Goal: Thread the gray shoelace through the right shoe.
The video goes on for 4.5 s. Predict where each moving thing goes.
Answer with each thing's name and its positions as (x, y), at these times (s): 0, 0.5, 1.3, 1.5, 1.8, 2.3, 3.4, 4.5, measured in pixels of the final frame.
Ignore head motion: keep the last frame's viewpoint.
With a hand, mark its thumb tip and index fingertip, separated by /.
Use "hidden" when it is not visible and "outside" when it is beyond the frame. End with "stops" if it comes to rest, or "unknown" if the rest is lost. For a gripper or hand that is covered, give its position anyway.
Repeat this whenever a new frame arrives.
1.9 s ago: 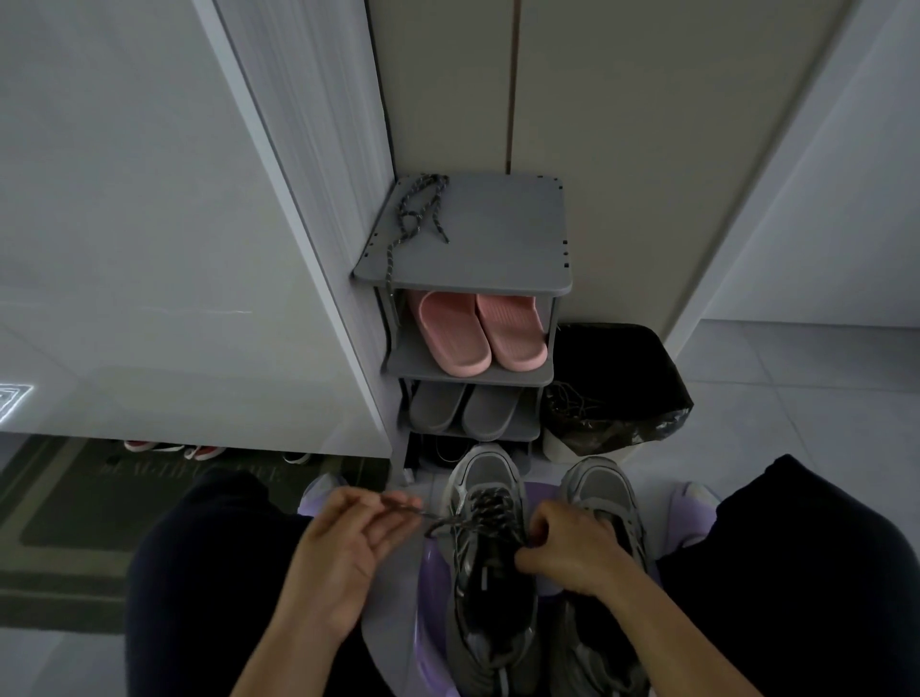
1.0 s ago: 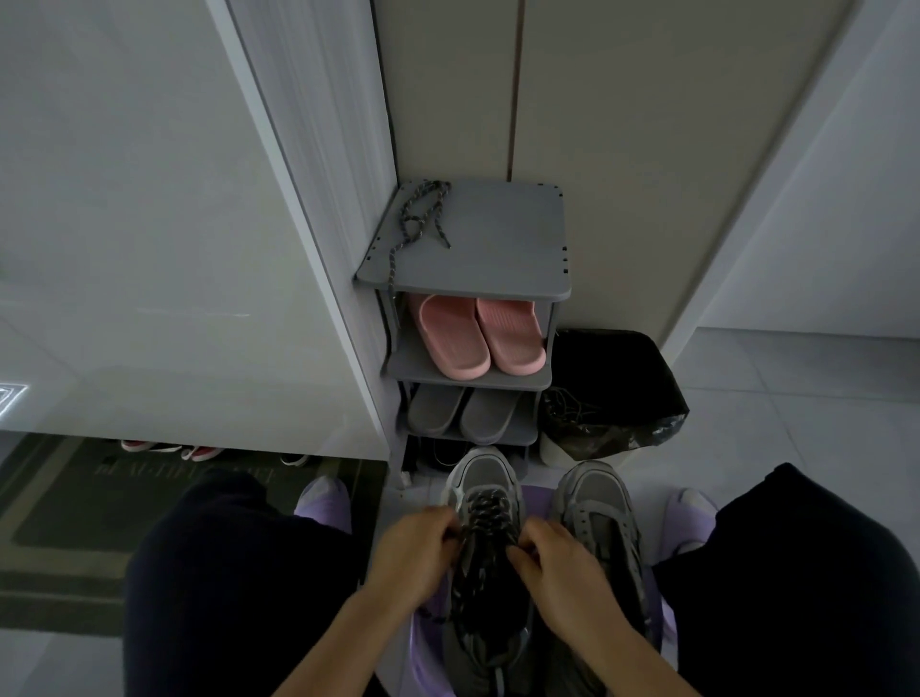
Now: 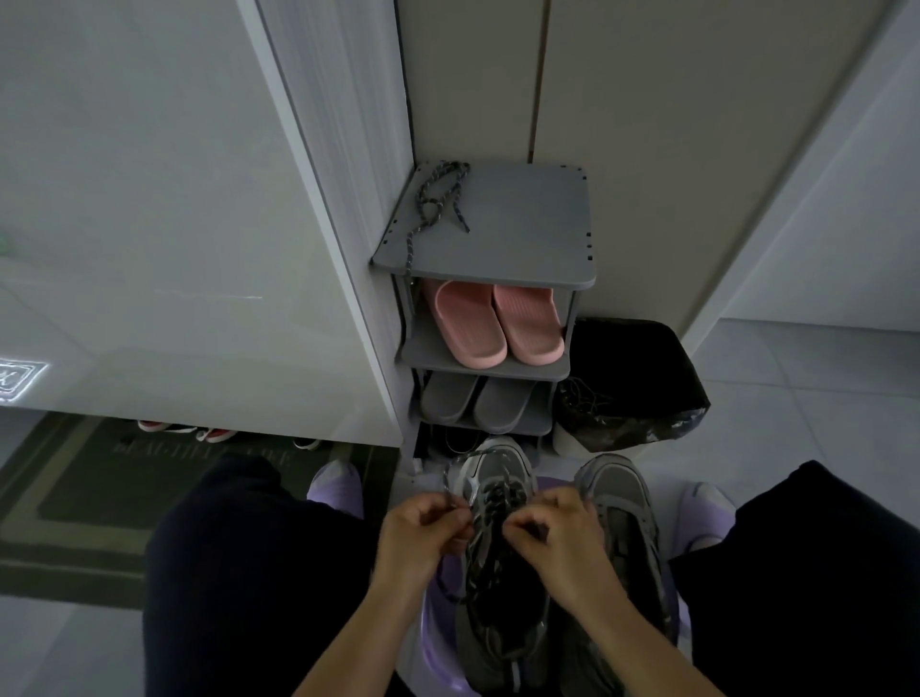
gray speckled shoelace: (489, 514) (491, 516) (495, 513) (510, 518) (521, 516) (507, 514) stops
left hand: (463, 516)/(470, 512) (471, 523)/(475, 517) (492, 535)/(486, 516) (489, 532)/(482, 516) (497, 534)/(483, 506) (492, 534)/(478, 502) (486, 497)/(486, 498) (485, 506)/(486, 507)
right hand: (500, 526)/(499, 522) (495, 538)/(489, 526) (499, 531)/(500, 534) (543, 508)/(544, 515) (591, 486)/(604, 482) (510, 520)/(536, 529) (526, 490)/(535, 495) (524, 506)/(532, 510)

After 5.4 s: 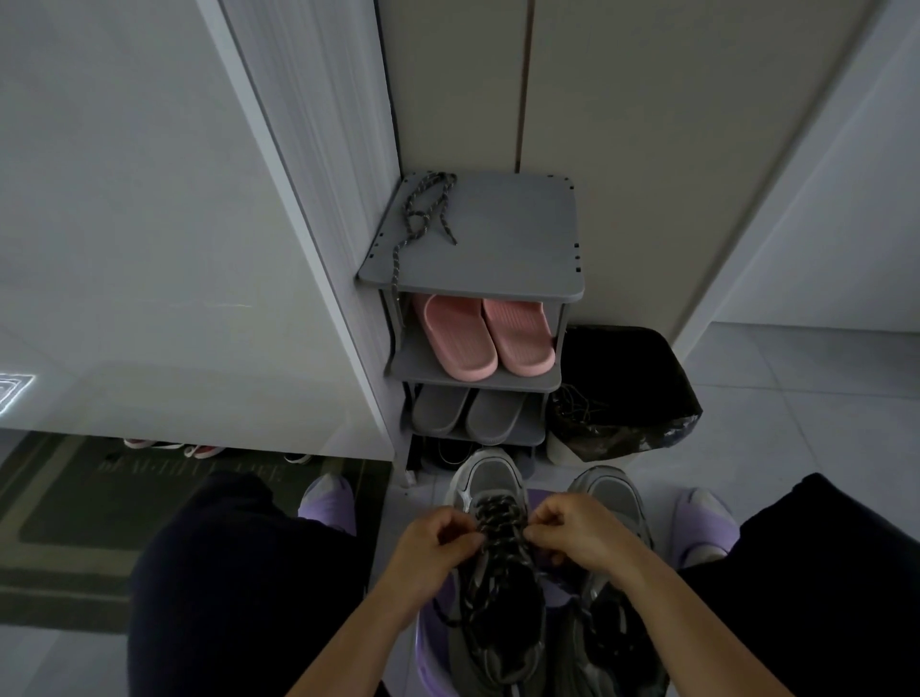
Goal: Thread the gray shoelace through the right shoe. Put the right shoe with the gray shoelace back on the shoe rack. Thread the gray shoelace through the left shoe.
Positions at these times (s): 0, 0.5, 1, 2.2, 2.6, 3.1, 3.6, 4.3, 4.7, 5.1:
gray sneaker: (499, 578) (498, 577) (497, 578) (501, 581) (514, 563) (530, 418) (550, 241) (418, 201) stops
gray sneaker: (607, 604) (607, 604) (607, 604) (607, 604) (607, 604) (607, 604) hidden hidden (613, 487) (608, 565)
gray speckled shoelace: (500, 533) (499, 535) (499, 535) (503, 544) (522, 533) (539, 364) (561, 152) (409, 116) (467, 164) (467, 164)
gray speckled shoelace: (424, 214) (424, 214) (424, 214) (424, 214) (424, 214) (424, 214) (438, 178) (536, 362) (597, 474) (640, 539)
left hand: (481, 536)/(483, 533) (474, 537)/(473, 546) (481, 545)/(476, 552) (478, 566)/(478, 534) (517, 564)/(521, 500) unknown
right hand: (519, 528)/(525, 531) (524, 543)/(531, 548) (519, 539)/(534, 547) (530, 567)/(549, 547) (504, 597)/(520, 502) unknown

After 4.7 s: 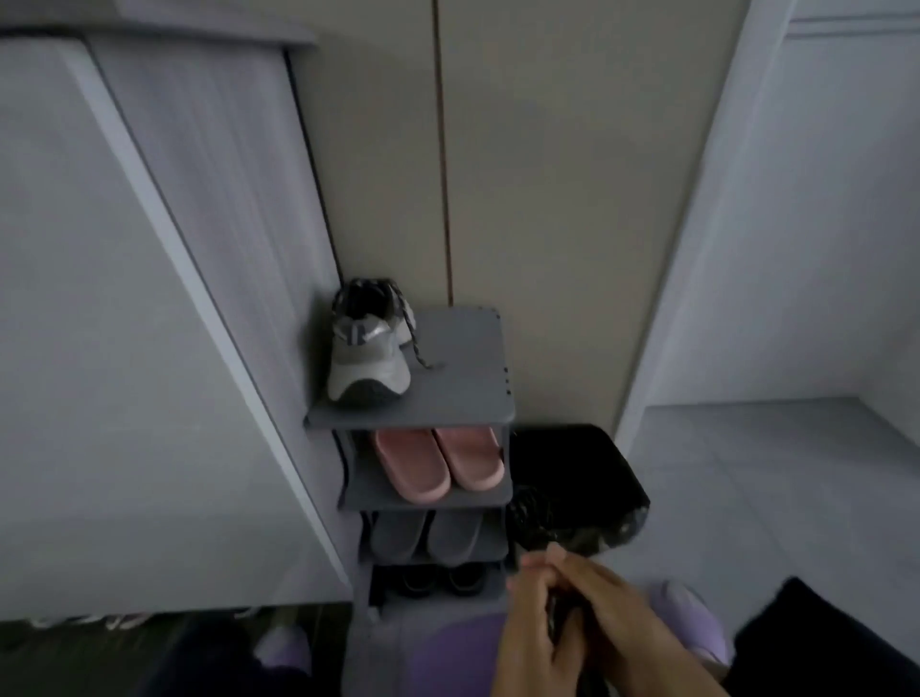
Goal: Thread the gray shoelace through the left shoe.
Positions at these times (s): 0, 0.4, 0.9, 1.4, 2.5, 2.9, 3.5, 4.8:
gray sneaker: (569, 621) outside outside outside outside outside outside outside
gray speckled shoelace: (558, 604) (620, 669) (551, 664) (568, 630) (484, 608) (482, 627) (493, 630) (490, 645)
right hand: (543, 584)/(531, 609) (580, 659)/(605, 685) (537, 584)/(528, 611) (591, 553)/(600, 566) (497, 583)/(496, 596) (496, 649)/(510, 665) (495, 649)/(503, 650) (486, 655)/(493, 638)

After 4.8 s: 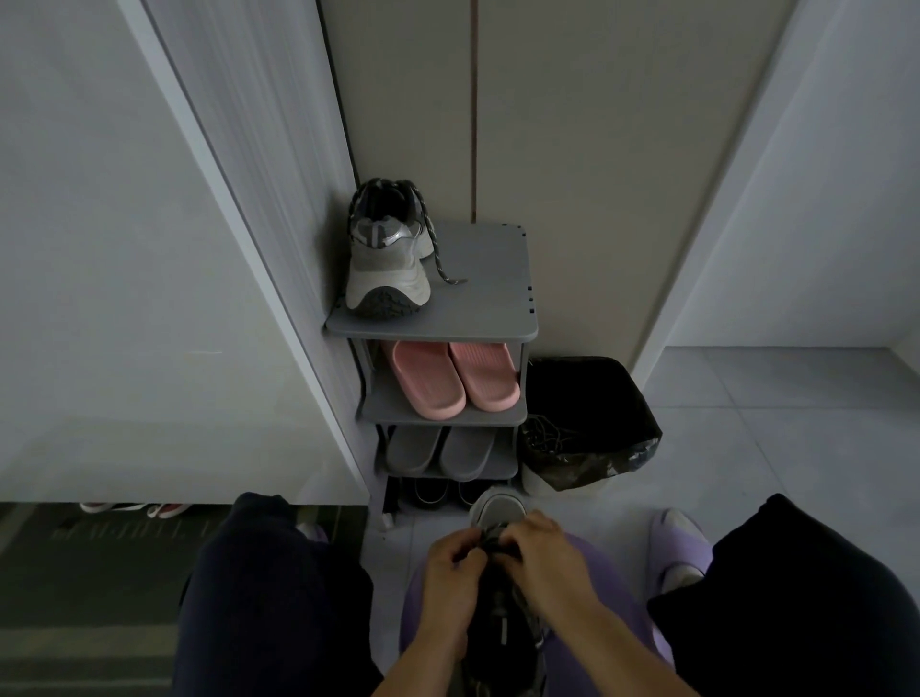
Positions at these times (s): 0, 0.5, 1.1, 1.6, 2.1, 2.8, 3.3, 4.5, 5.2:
gray sneaker: (502, 604) (501, 598) (508, 609) (508, 609) (508, 608) (507, 598) (529, 615) (508, 600) (516, 607)
gray speckled shoelace: (493, 537) (542, 539) (502, 528) (550, 594) (517, 527) (541, 489) (585, 466) (524, 549) (524, 544)
left hand: (479, 551)/(495, 530) (471, 548)/(491, 531) (485, 557)/(494, 539) (484, 545)/(487, 531) (479, 550)/(484, 530) (491, 544)/(493, 530) (550, 556)/(566, 574) (486, 560)/(482, 516) (505, 550)/(512, 541)
right hand: (490, 543)/(496, 530) (612, 539)/(626, 555) (512, 528)/(522, 519) (554, 599)/(582, 614) (492, 552)/(517, 572) (584, 446)/(579, 452) (646, 408)/(644, 430) (517, 505)/(511, 492) (536, 534)/(530, 538)

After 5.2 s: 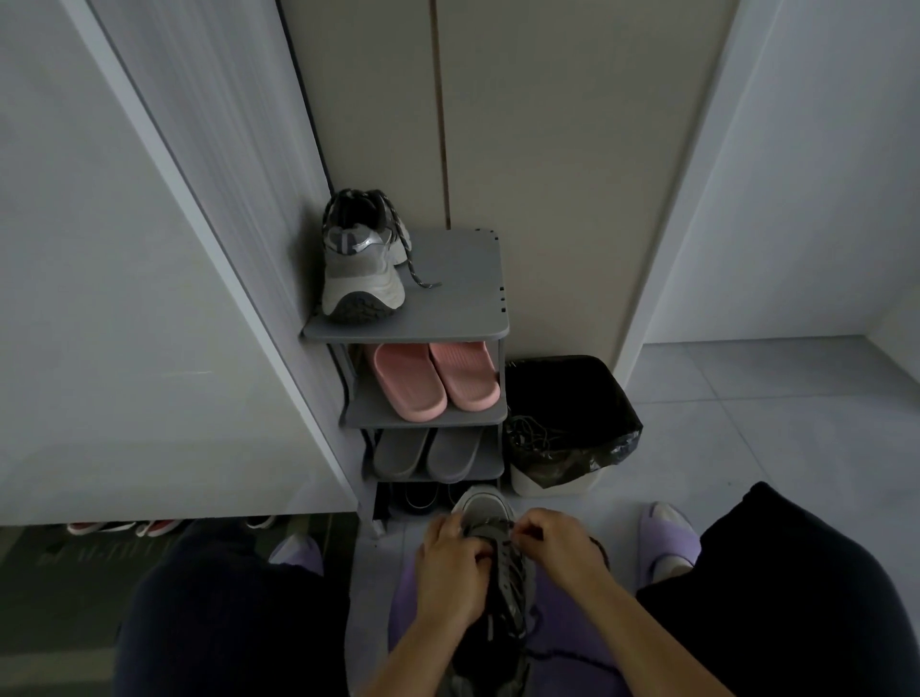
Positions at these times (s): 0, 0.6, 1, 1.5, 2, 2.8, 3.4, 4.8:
gray speckled shoelace: (506, 537) (504, 532) (521, 522) (500, 521) (481, 537) (458, 535) (488, 537) (505, 531)
left hand: (487, 544)/(494, 535) (483, 528)/(491, 519) (478, 520)/(483, 514) (428, 508)/(435, 505) (447, 514)/(437, 507) (429, 540)/(424, 543) (473, 534)/(465, 533) (458, 540)/(449, 517)
right hand: (517, 527)/(513, 531) (510, 530)/(511, 535) (493, 551)/(510, 558) (515, 543)/(521, 562) (500, 551)/(520, 571) (491, 546)/(494, 542) (510, 534)/(514, 549) (543, 500)/(539, 513)

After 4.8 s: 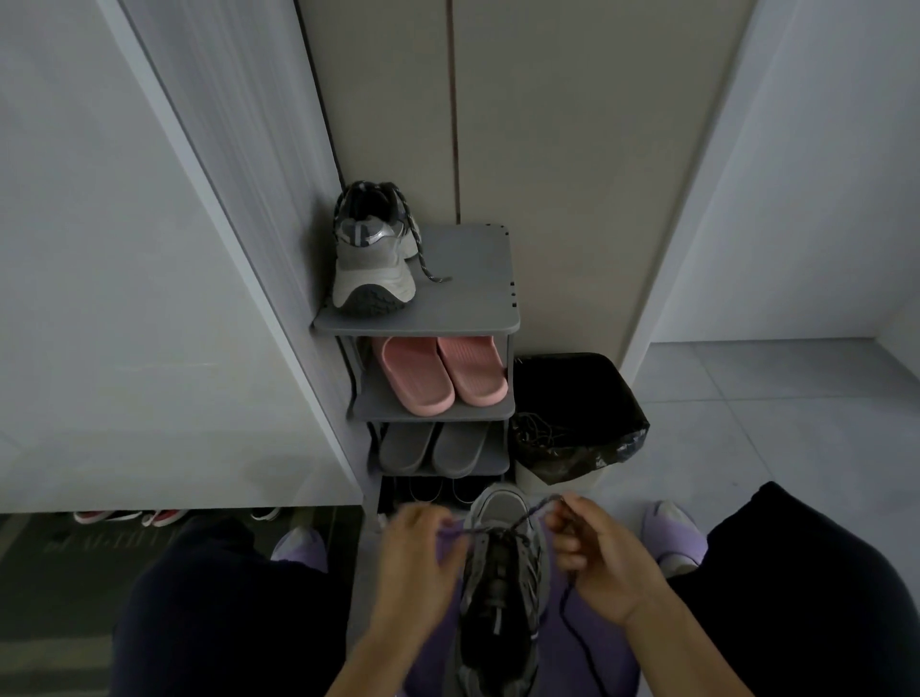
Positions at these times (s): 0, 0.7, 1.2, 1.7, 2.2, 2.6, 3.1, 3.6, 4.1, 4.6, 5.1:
gray speckled shoelace: (515, 526) (530, 550) (531, 544) (523, 541) (524, 546) (461, 523) (465, 544) (486, 538) (497, 531) (489, 474) (493, 464)
left hand: (467, 534)/(458, 512) (535, 557)/(539, 578) (520, 536)/(524, 529) (512, 543)/(516, 524) (506, 543)/(517, 548) (322, 447)/(329, 443) (397, 529)/(394, 529) (493, 617)/(489, 619) (463, 531)/(475, 507) (432, 487)/(439, 485) (422, 506)/(424, 511)
right hand: (553, 496)/(549, 509) (535, 533)/(533, 530) (531, 542)/(540, 548) (530, 542)/(539, 554) (506, 564)/(528, 545) (527, 563)/(551, 575) (514, 561)/(532, 570) (517, 548)/(530, 564) (528, 536)/(516, 538) (513, 468)/(510, 469) (536, 482)/(539, 475)

